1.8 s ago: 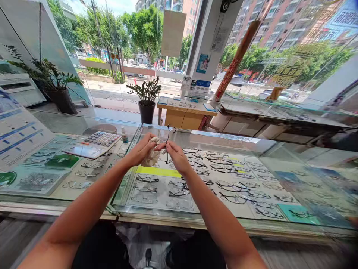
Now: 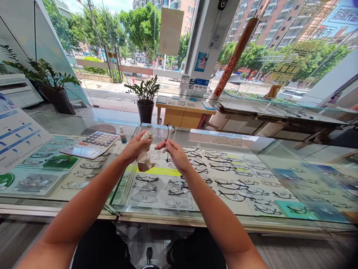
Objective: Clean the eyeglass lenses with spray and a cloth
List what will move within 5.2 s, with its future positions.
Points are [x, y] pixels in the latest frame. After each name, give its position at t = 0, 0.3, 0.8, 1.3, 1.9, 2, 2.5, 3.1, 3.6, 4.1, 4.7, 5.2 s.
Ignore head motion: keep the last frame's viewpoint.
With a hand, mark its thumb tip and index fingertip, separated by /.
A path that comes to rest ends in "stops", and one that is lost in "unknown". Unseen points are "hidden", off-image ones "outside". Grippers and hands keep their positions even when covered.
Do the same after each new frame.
black half-rim eyeglasses: [164, 141] [162, 140] [160, 141] [159, 141] [158, 144] stops
beige cleaning cloth: [144, 154] [144, 153] [146, 152] [145, 151] [146, 159] [146, 158] [147, 160] [146, 163] [149, 159] stops
left hand: [153, 140]/[149, 138] [147, 130]/[148, 135] [148, 130]/[146, 135] [146, 127]/[144, 133] [157, 136]/[151, 141] [155, 134]/[151, 139] [160, 141]/[155, 146] [158, 142]/[154, 149] [156, 144]/[148, 133] [157, 141]/[149, 132] [159, 142]/[158, 145] [161, 146]/[156, 144]
right hand: [165, 141]/[160, 149] [164, 141]/[158, 150] [162, 143]/[158, 153] [160, 145]/[155, 155] [159, 147]/[153, 158] [159, 147]/[154, 158] [158, 148]/[156, 158] [156, 149]/[154, 159] [155, 150]/[154, 159] [158, 148]/[157, 157] [158, 147]/[157, 157] [157, 150]/[155, 159]

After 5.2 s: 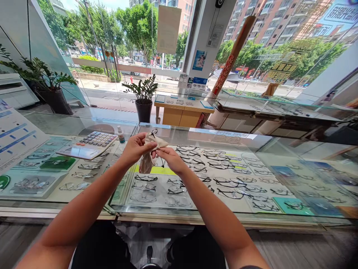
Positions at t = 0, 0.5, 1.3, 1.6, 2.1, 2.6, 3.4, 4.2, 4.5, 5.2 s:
black half-rim eyeglasses: [156, 144] [157, 144] [158, 144] [156, 146] [166, 141] [167, 142] [166, 140] [161, 139] [166, 139] [165, 141]
beige cleaning cloth: [148, 157] [150, 151] [152, 153] [148, 157] [149, 152] [154, 160] [154, 163] stops
left hand: [159, 145]/[154, 144] [153, 142]/[152, 143] [155, 146]/[155, 140] [158, 142]/[152, 144] [150, 133]/[151, 141] [161, 144]/[160, 153] [167, 149]/[165, 146] [160, 142]/[161, 144] [160, 143]/[161, 149] [161, 144]/[164, 146]
right hand: [155, 150]/[154, 158] [158, 146]/[157, 156] [159, 146]/[158, 155] [155, 149]/[155, 159] [166, 139]/[162, 146] [166, 138]/[160, 141] [164, 138]/[158, 141] [157, 147]/[151, 140] [164, 141]/[156, 140] [165, 141]/[157, 141]

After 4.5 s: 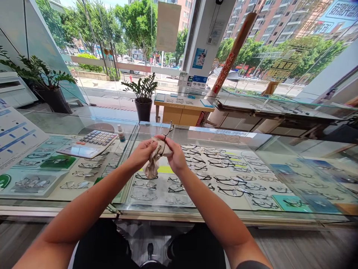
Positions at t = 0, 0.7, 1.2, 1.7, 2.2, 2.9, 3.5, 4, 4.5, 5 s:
black half-rim eyeglasses: [166, 137] [166, 140] [167, 139] [166, 139] [165, 139] [164, 138] [171, 135] [174, 131] [171, 132] [159, 138]
beige cleaning cloth: [154, 159] [152, 161] [153, 162] [152, 161] [152, 162] [152, 162] [150, 158] [150, 158] [150, 170] [145, 166]
left hand: [161, 142]/[161, 147] [161, 143]/[165, 145] [166, 153]/[167, 145] [161, 145]/[163, 148] [164, 147]/[164, 146] [163, 145]/[163, 149] [155, 136]/[153, 144] [147, 139]/[152, 137] [159, 155]/[158, 152] [159, 145]/[157, 128]
right hand: [165, 139]/[157, 139] [166, 139]/[157, 140] [167, 138]/[163, 142] [164, 140]/[160, 143] [163, 140]/[161, 144] [163, 140]/[159, 143] [171, 134]/[168, 137] [176, 132]/[174, 137] [173, 135]/[171, 141] [166, 143]/[166, 150]

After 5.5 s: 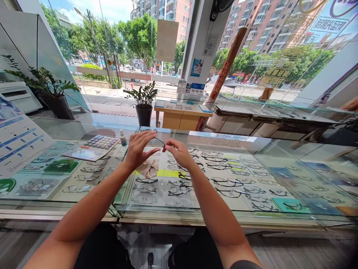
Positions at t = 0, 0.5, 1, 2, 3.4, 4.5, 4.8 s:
black half-rim eyeglasses: [157, 143] [160, 132] [172, 99] [170, 99] [172, 96] stops
left hand: [160, 149]/[157, 136] [156, 139]/[147, 123] [163, 111]/[143, 84] [159, 112]/[146, 90] [157, 103]/[143, 87] [131, 92]/[145, 90] [130, 101]/[147, 91]
right hand: [165, 146]/[164, 150] [191, 117]/[191, 132] [200, 114]/[211, 93] [186, 112]/[197, 96] [189, 108]/[196, 91] [189, 106]/[194, 93] [188, 106]/[193, 93]

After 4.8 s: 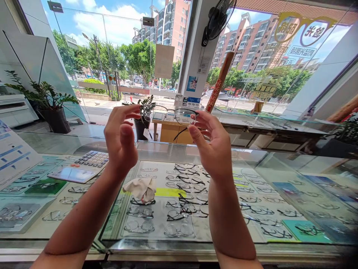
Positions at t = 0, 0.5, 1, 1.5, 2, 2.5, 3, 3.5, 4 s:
left hand: [126, 125]/[144, 110] [158, 126]/[144, 109] [156, 123]/[141, 109] [154, 124]/[141, 109] [158, 126]/[142, 112] [159, 126]/[140, 112] [159, 129]/[139, 112] [160, 129]/[141, 111] [154, 126]/[139, 110]
right hand: [188, 126]/[192, 111] [188, 126]/[193, 111] [185, 135]/[190, 109] [198, 128]/[189, 109] [185, 128]/[192, 110] [184, 128]/[190, 113] [182, 128]/[187, 115] [182, 129]/[186, 117] [182, 128]/[189, 110]

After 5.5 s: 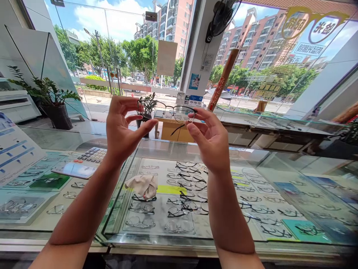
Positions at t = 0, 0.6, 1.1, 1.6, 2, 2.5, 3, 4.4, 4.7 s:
left hand: [163, 123]/[140, 101] [161, 121]/[141, 105] [158, 123]/[145, 108] [159, 122]/[141, 102] [160, 124]/[143, 101] [162, 122]/[137, 101] [162, 127]/[137, 104] [162, 123]/[137, 102] [168, 127]/[147, 101]
right hand: [187, 125]/[190, 107] [188, 123]/[189, 111] [187, 126]/[193, 110] [189, 123]/[195, 101] [186, 123]/[195, 100] [184, 124]/[191, 102] [200, 118]/[193, 110] [196, 118]/[189, 113] [200, 118]/[195, 113]

